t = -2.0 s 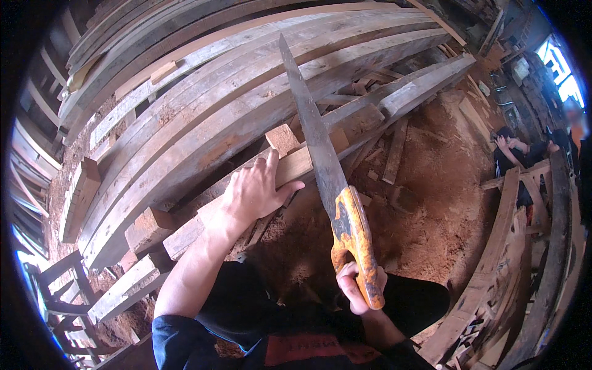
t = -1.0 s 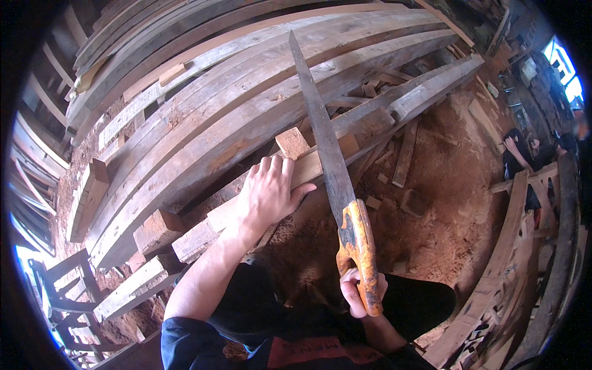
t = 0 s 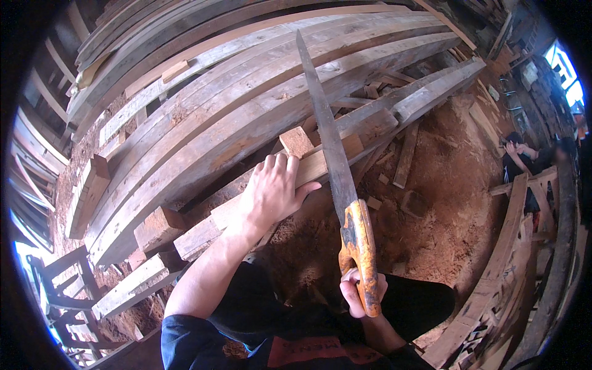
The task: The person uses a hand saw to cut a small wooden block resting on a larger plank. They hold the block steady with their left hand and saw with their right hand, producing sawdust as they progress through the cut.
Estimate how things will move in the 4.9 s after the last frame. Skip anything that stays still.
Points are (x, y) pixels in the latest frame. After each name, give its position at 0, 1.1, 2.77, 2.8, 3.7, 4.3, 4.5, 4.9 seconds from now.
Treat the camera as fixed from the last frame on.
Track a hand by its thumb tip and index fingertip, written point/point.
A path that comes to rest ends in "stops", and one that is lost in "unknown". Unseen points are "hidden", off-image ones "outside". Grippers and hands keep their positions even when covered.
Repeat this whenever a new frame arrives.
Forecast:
hand saw with orange handle: (341, 180) (339, 181) (339, 183) (340, 184) (353, 202) (355, 213) stops
left hand: (317, 185)/(291, 161) (317, 185)/(291, 161) (317, 187)/(292, 164) (316, 187)/(292, 165) (314, 185)/(292, 165) (314, 174)/(288, 159) stops
right hand: (342, 286)/(348, 279) (339, 280)/(347, 288) (340, 283)/(348, 288) (342, 283)/(350, 286) (345, 306)/(358, 308) (357, 323)/(363, 316) (358, 318)/(363, 313) (355, 317)/(361, 315)

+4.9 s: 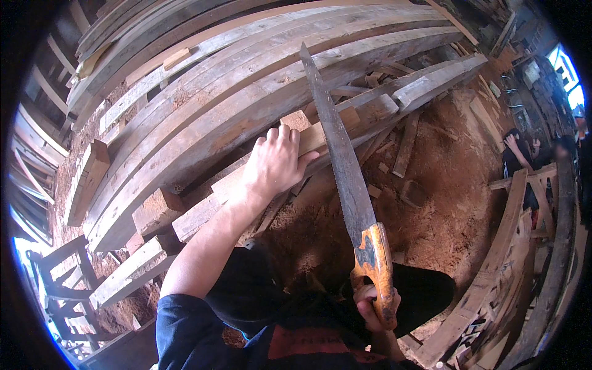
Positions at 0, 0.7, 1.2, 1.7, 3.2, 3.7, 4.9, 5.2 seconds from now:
hand saw with orange handle: (354, 192) (356, 190) (358, 192) (358, 187) (402, 143) (394, 146) stops
short pale wooden block: (288, 152) (291, 154) (292, 155) (291, 152) (299, 160) (297, 153) (292, 149) (293, 150)
left hand: (316, 154)/(288, 140) (317, 161)/(294, 145) (319, 161)/(295, 144) (315, 157)/(295, 141) (319, 172)/(303, 144) (311, 168)/(302, 136) (306, 156)/(298, 140) (307, 156)/(300, 139)
right hand: (355, 302)/(361, 300) (350, 292)/(358, 292) (352, 292)/(358, 286) (354, 296)/(362, 295) (405, 250)/(409, 241) (405, 232)/(402, 235) (400, 232)/(397, 235) (398, 233)/(396, 236)

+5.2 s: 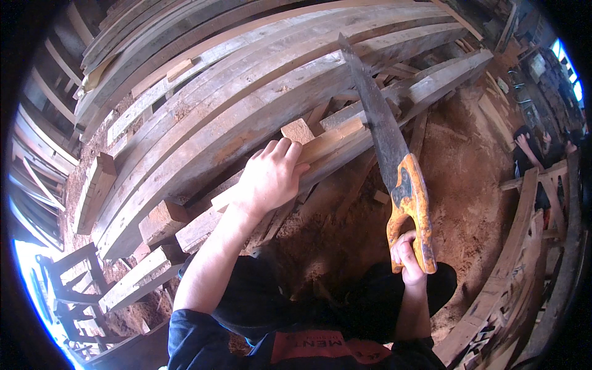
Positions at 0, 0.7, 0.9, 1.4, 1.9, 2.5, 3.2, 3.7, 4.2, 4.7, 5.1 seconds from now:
hand saw with orange handle: (393, 154) (391, 155) (390, 156) (390, 156) (390, 157) (389, 157) (398, 156) (397, 151) (393, 152) (398, 151) (354, 152)
right hand: (401, 244)/(399, 246) (395, 244)/(396, 246) (392, 245)/(394, 247) (393, 246)/(394, 245) (392, 247)/(393, 247) (391, 247)/(393, 247) (419, 243)/(411, 237) (418, 237)/(412, 240) (398, 244)/(402, 239) (401, 264)/(405, 263) (374, 262)/(377, 266)

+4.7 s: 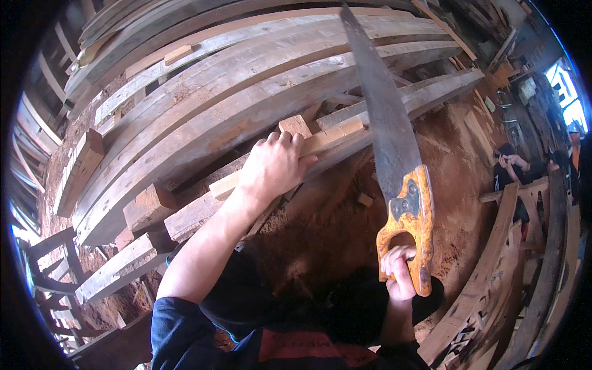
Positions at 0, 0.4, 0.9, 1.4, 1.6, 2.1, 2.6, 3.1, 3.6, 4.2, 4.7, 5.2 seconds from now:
hand saw with orange handle: (396, 153) (356, 150) (352, 157) (353, 154) (354, 152) (358, 150) (355, 149) (353, 148) (351, 146) (356, 150) (359, 143) (357, 139)
right hand: (394, 259)/(398, 258) (369, 255)/(372, 259) (355, 262)/(362, 257) (357, 258)/(365, 252) (359, 259)/(364, 253) (360, 256)/(364, 250) (361, 252)/(366, 250) (365, 246)/(370, 245) (354, 241)/(362, 243) (362, 244)/(368, 241) (366, 239)/(371, 235) (370, 232)/(373, 230)

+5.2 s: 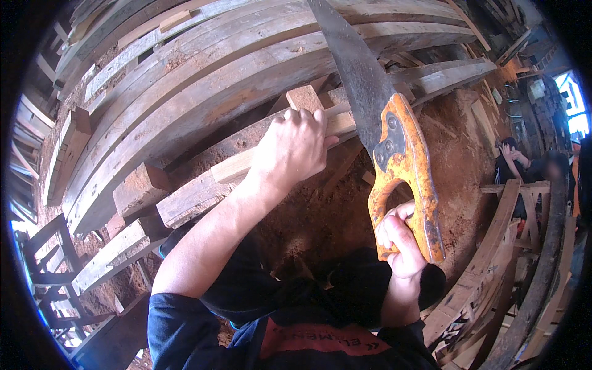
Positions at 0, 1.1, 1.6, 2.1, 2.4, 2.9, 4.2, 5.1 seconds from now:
hand saw with orange handle: (380, 118) (379, 118) (385, 147) (381, 152) (385, 144) (393, 123) (409, 139) (376, 136)
right hand: (388, 223)/(391, 221) (390, 221)/(394, 219) (379, 249)/(390, 247) (375, 260)/(383, 265) (389, 256)/(395, 252) (394, 226)/(400, 225) (405, 248)/(414, 245) (379, 239)/(385, 238)

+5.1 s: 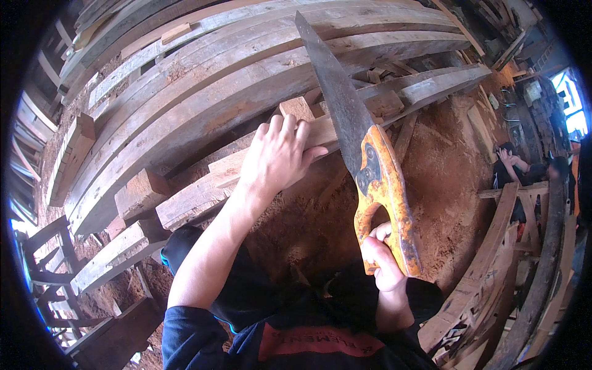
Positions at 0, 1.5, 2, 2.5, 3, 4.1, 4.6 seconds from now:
hand saw with orange handle: (361, 143) (357, 154) (361, 150) (360, 148) (359, 153) (358, 159) (354, 175)
right hand: (366, 242)/(372, 242) (349, 242)/(362, 238) (368, 252)/(375, 248) (364, 259)/(368, 246) (360, 260)/(364, 252) (354, 262)/(360, 252) (350, 282)/(356, 274)

